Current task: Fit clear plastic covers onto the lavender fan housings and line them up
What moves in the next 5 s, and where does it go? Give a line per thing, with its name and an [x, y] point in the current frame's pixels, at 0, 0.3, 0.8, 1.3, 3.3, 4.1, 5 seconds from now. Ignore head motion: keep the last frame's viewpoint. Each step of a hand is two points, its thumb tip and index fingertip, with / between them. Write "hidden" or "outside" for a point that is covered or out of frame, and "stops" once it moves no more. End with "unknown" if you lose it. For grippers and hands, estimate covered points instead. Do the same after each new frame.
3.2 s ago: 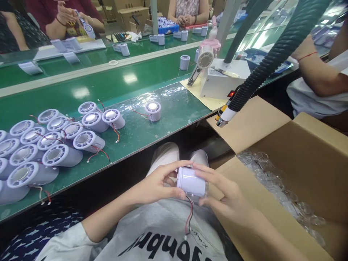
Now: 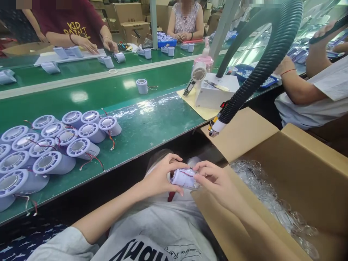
lavender fan housing: [184, 178] [183, 177] [183, 184] [183, 187] [177, 77] stops
lavender fan housing: hidden hidden hidden hidden [179, 168] [182, 175] [188, 176]
clear plastic cover: [197, 176] [198, 178] [193, 185] [192, 188] [177, 80] stops
clear plastic cover: hidden hidden hidden hidden hidden [262, 186] [201, 178]
left hand: [188, 199]/[190, 170] [186, 192]/[187, 166] [181, 203]/[189, 168] [180, 205]/[189, 170] [188, 163]/[191, 162] [192, 160]/[194, 169] [190, 187]/[194, 166]
right hand: [194, 174]/[198, 187] [194, 188]/[191, 176] [195, 196]/[192, 176] [195, 186]/[190, 177] outside [261, 188]/[254, 177] [198, 183]/[195, 177]

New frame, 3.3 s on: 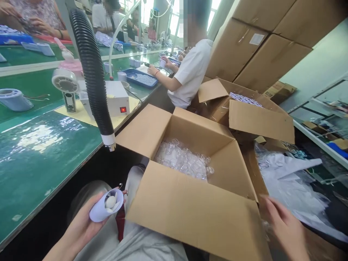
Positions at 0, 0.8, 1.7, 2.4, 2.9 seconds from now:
lavender fan housing: [107, 205] [99, 219] [97, 223] [99, 235] [100, 236]
clear plastic cover: hidden [175, 164] [117, 209] [116, 221] [114, 227]
left hand: [108, 195]/[117, 188] [101, 195]/[113, 200] [101, 238]/[104, 202] outside/[100, 210] outside/[101, 213]
right hand: [260, 192]/[252, 195] [173, 167]/[168, 162] [107, 225]/[107, 216] [111, 234]/[107, 217] [106, 215]/[112, 215]

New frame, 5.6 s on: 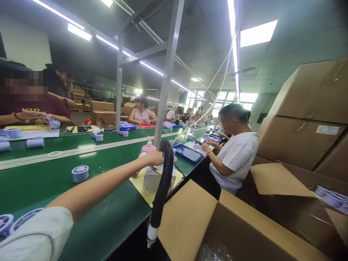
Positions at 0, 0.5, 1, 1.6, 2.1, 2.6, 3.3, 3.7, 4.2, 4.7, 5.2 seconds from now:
lavender fan housing: hidden hidden [130, 206] outside outside outside outside outside outside outside outside

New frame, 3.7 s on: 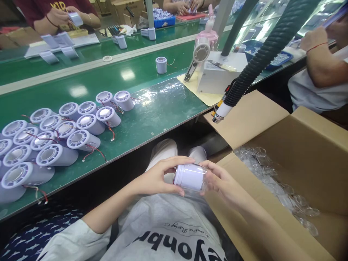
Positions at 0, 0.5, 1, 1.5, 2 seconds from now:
lavender fan housing: [189, 177] [191, 178] [193, 173] [213, 131] [209, 149]
clear plastic cover: [198, 178] [199, 180] [201, 175] [219, 135] [217, 153]
left hand: [185, 199]/[195, 161] [186, 198]/[196, 162] [191, 192]/[194, 153] [205, 142]/[214, 115] [203, 159]/[206, 141]
right hand: [203, 170]/[196, 169] [202, 162]/[192, 184] [204, 171]/[193, 165] [221, 135]/[213, 133] [213, 163]/[209, 144]

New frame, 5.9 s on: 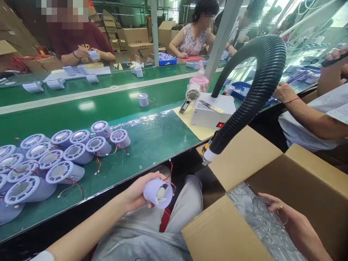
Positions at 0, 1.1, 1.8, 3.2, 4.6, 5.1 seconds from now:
lavender fan housing: [158, 193] [169, 215] [167, 230] [170, 235] hidden [121, 106]
clear plastic cover: [275, 212] [185, 218] [177, 234] [180, 239] hidden [122, 109]
left hand: [161, 173]/[164, 181] [170, 234]/[182, 198] [164, 257]/[180, 204] outside/[180, 212] unknown
right hand: [278, 205]/[259, 213] [185, 202]/[198, 221] [181, 244]/[180, 213] [187, 207]/[175, 250] [253, 194]/[254, 194] unknown

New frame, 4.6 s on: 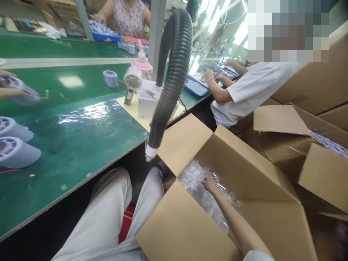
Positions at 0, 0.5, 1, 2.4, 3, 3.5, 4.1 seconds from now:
lavender fan housing: hidden outside [60, 246] [96, 256] outside outside outside
clear plastic cover: hidden hidden hidden [130, 238] [124, 249] [121, 252] [129, 249]

